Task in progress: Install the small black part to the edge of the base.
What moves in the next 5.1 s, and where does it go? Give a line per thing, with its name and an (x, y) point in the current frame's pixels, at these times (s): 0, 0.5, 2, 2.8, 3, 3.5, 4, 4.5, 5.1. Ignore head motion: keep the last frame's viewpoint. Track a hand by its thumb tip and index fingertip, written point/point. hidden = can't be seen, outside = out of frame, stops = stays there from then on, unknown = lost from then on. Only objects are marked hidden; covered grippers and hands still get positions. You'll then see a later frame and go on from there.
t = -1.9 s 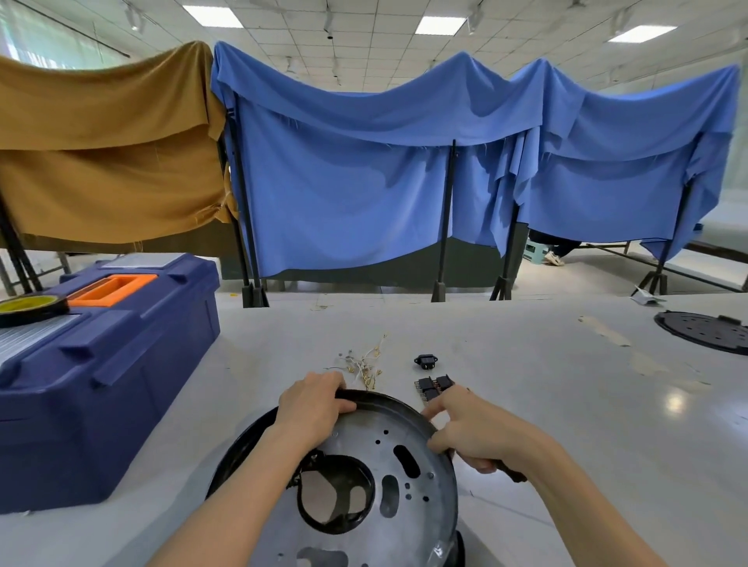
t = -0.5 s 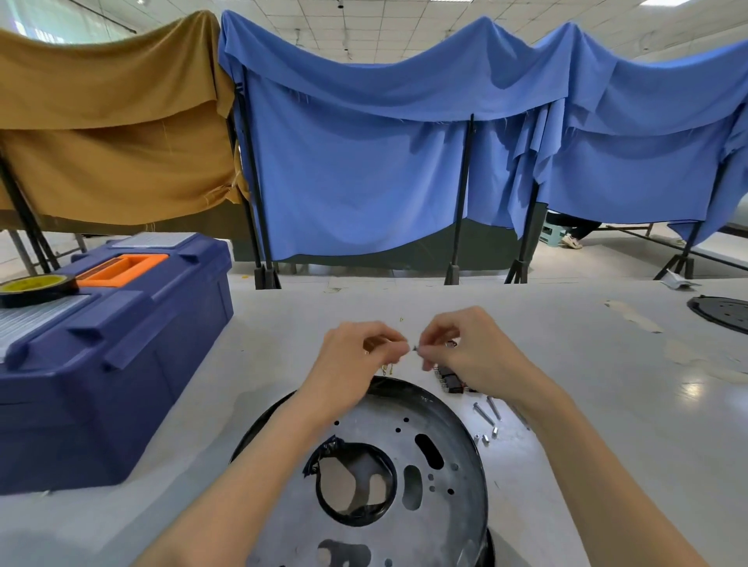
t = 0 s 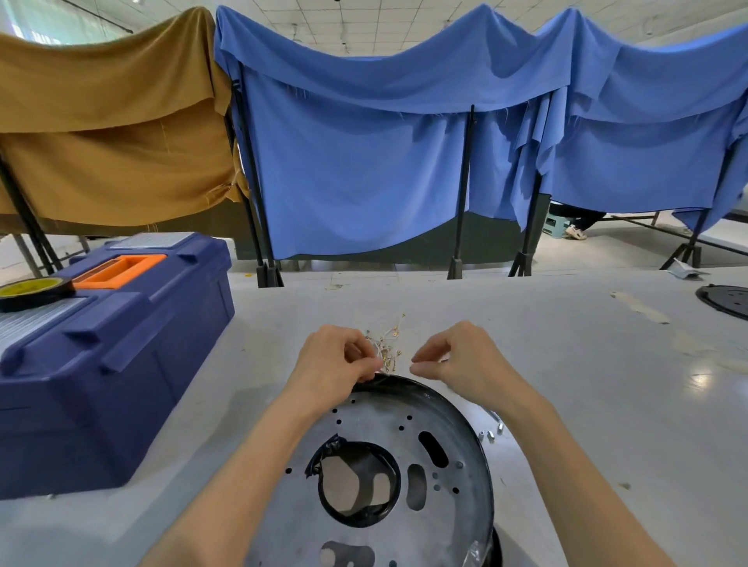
round black base with perforated metal plate: (362, 479) (361, 483) (363, 493) (363, 493) (361, 493) (362, 493) (363, 493) (351, 488) (340, 491)
silver screw: (391, 363) (367, 379) hidden hidden hidden hidden hidden (409, 415) (409, 415)
left hand: (381, 362)/(379, 366) (356, 373)/(361, 374) (387, 388)/(400, 389) (378, 449)/(401, 423) (383, 443)/(397, 418) (392, 402)/(406, 404) (389, 402)/(406, 412) (406, 427)/(393, 399) (430, 431)/(390, 420)
right hand: (409, 367)/(411, 362) (415, 386)/(411, 384) (435, 413)/(412, 398) (437, 416)/(413, 406) (436, 415)/(412, 405) (436, 416)/(412, 407) (438, 414)/(412, 408) (432, 416)/(416, 406) (493, 443)/(488, 424)

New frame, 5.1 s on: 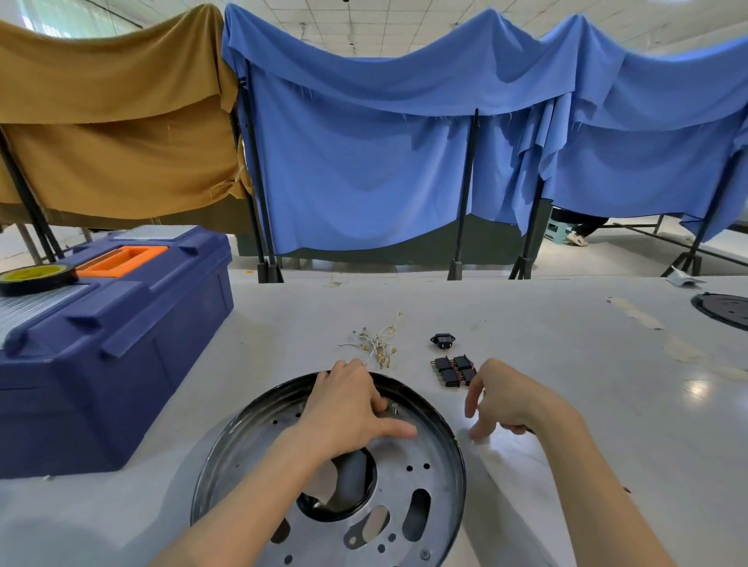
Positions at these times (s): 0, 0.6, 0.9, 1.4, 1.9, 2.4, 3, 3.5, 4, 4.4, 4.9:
round black base with perforated metal plate: (330, 479) (329, 473) (319, 466) (313, 433) (313, 432) (313, 432) (313, 432) (313, 432) (313, 433) (310, 432) (314, 411)
green-handled screwdriver: (501, 428) (510, 424) (496, 426) (493, 433) (485, 425) (510, 413) (511, 408) (518, 406) (532, 423) (538, 447) (528, 454)
left hand: (419, 425)/(381, 414) (422, 443)/(389, 425) (415, 440)/(405, 404) (399, 432)/(401, 396) (430, 374)/(433, 368) (427, 360)/(426, 358) (434, 352)/(429, 368) (450, 368)/(427, 384) (408, 477)/(393, 411) (384, 454)/(398, 406) (398, 426)/(405, 375)
right hand: (482, 439)/(477, 421) (438, 383)/(445, 390) (422, 395)/(432, 395) (414, 396)/(422, 395) (427, 368)/(424, 348) (429, 375)/(435, 375) (430, 369)/(434, 373) (437, 366)/(439, 367) (449, 379)/(450, 383) (454, 404)/(454, 416) (447, 411)/(448, 418)

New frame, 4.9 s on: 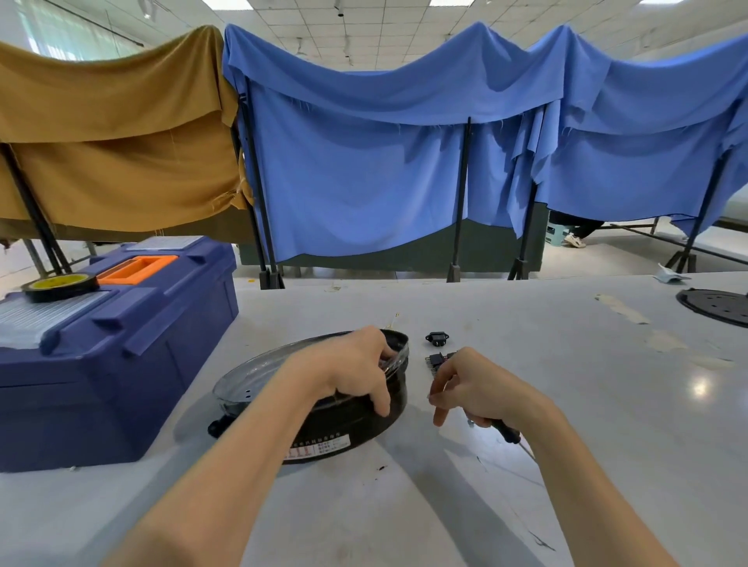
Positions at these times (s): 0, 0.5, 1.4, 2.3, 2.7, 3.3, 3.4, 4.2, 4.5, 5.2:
round black base with perforated metal plate: (316, 397) (332, 364) (342, 371) (341, 372) (331, 364) (331, 381) (334, 392) (334, 424) (338, 427) (343, 435)
green-handled screwdriver: (511, 435) (488, 411) (488, 381) (480, 383) (498, 383) (526, 384) (530, 386) (525, 414) (524, 420) (515, 410)
left hand: (391, 410)/(398, 367) (385, 343)/(389, 324) (367, 309)/(377, 306) (366, 311)/(377, 308) (369, 325)/(380, 313) (375, 380)/(397, 355) (379, 391)/(405, 358) (415, 402)/(424, 403) (424, 425)/(428, 383) (427, 440)/(427, 401)
right hand: (437, 399)/(439, 406) (424, 348)/(425, 359) (435, 311)/(432, 326) (427, 302)/(430, 317) (425, 311)/(433, 294) (413, 382)/(426, 329) (416, 393)/(427, 338) (434, 423)/(429, 378) (433, 432)/(429, 389) (448, 431)/(444, 419)

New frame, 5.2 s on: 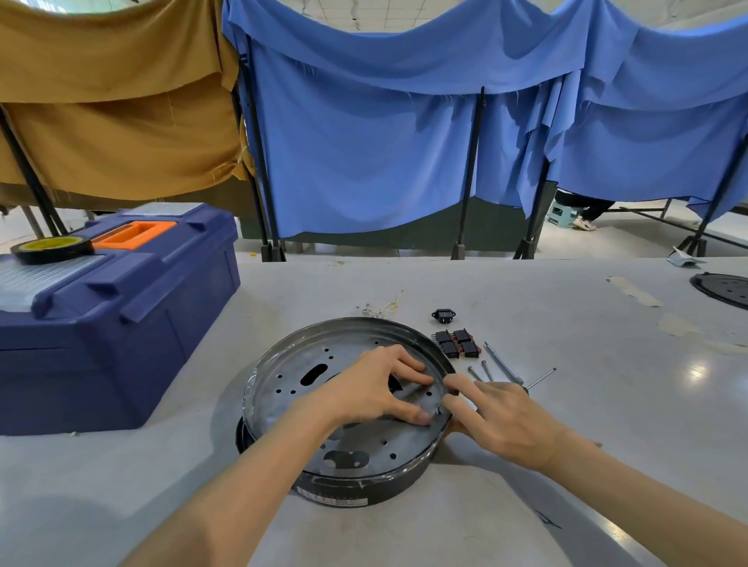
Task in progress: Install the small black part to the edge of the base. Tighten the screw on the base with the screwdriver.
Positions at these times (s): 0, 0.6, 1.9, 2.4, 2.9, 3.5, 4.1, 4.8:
green-handled screwdriver: (526, 389) (533, 336) (482, 350) (476, 351) (471, 343) (459, 336) stops
right hand: (455, 408)/(452, 396) (553, 233)/(530, 280) (510, 239)/(488, 296) (502, 240)/(483, 297) (491, 271)/(472, 304) (449, 315)/(433, 279) (440, 319)/(445, 280) (453, 318)/(446, 273)

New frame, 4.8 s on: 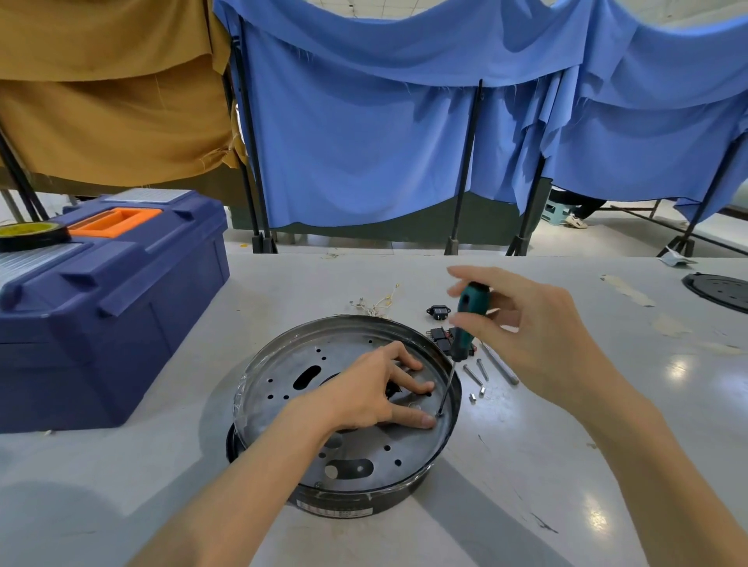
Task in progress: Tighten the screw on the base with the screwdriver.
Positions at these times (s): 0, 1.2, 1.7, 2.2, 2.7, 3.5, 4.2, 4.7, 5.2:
right hand: (453, 317)/(446, 271) (454, 315)/(444, 275) (441, 321)/(445, 271) (433, 310)/(442, 281) (436, 298)/(442, 271) (437, 306)/(450, 281) (429, 324)/(433, 271) (429, 314)/(451, 299) (429, 310)/(450, 293)

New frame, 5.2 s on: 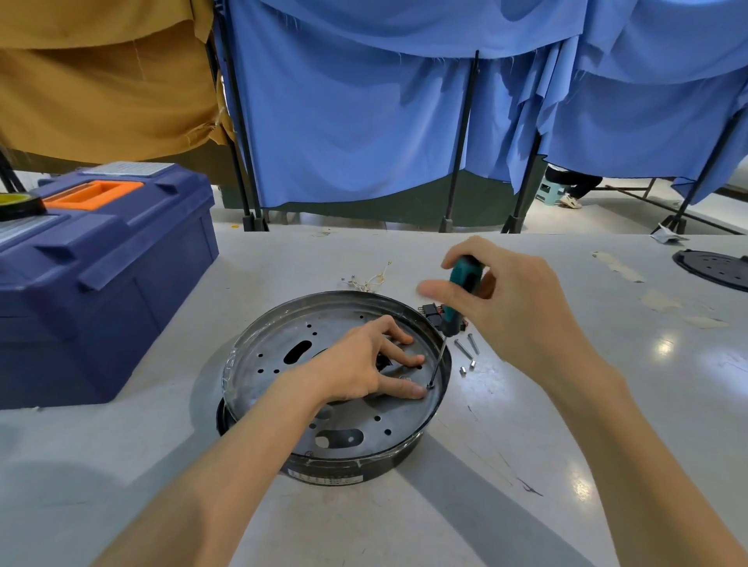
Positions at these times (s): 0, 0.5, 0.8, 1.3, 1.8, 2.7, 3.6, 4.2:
round black base with perforated metal plate: (337, 386) (337, 386) (337, 386) (336, 386) (337, 386) (338, 386) (344, 403) (346, 411)
green-handled screwdriver: (453, 313) (474, 322) (465, 320) (460, 314) (457, 318) (462, 309) stops
right hand: (419, 280)/(441, 265) (444, 288)/(446, 277) (428, 292)/(447, 261) (435, 274)/(439, 265) (434, 287)/(439, 260) (439, 290)/(446, 241) (437, 272)/(445, 260) (431, 287)/(454, 258)

